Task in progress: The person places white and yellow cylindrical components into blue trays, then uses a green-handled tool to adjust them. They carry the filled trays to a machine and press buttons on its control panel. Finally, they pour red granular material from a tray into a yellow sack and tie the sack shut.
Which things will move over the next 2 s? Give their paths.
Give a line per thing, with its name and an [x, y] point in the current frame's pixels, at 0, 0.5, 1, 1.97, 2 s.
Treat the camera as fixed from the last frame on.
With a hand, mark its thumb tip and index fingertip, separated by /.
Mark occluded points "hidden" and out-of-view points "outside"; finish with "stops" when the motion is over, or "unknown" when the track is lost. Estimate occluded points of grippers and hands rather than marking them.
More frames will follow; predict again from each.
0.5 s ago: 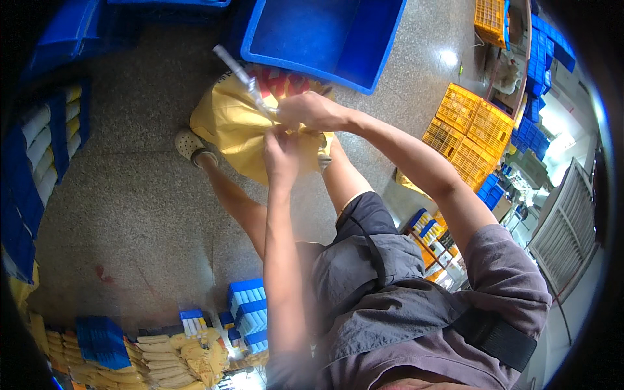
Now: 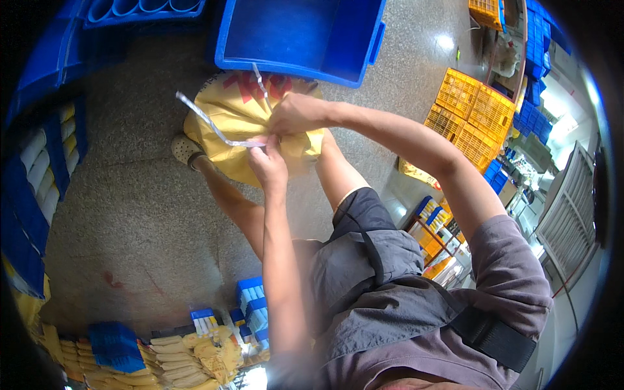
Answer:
white plastic tie string: [249, 143] [255, 131] [260, 130] [281, 137] [281, 137]
left hand: [272, 134]/[268, 138] [270, 129]/[261, 143] [267, 139]/[260, 132] [267, 162]/[266, 161] [267, 163]/[267, 162]
right hand: [276, 132]/[273, 130] [278, 138]/[274, 131] [278, 139]/[276, 133] [304, 113]/[303, 110] [307, 115]/[306, 111]

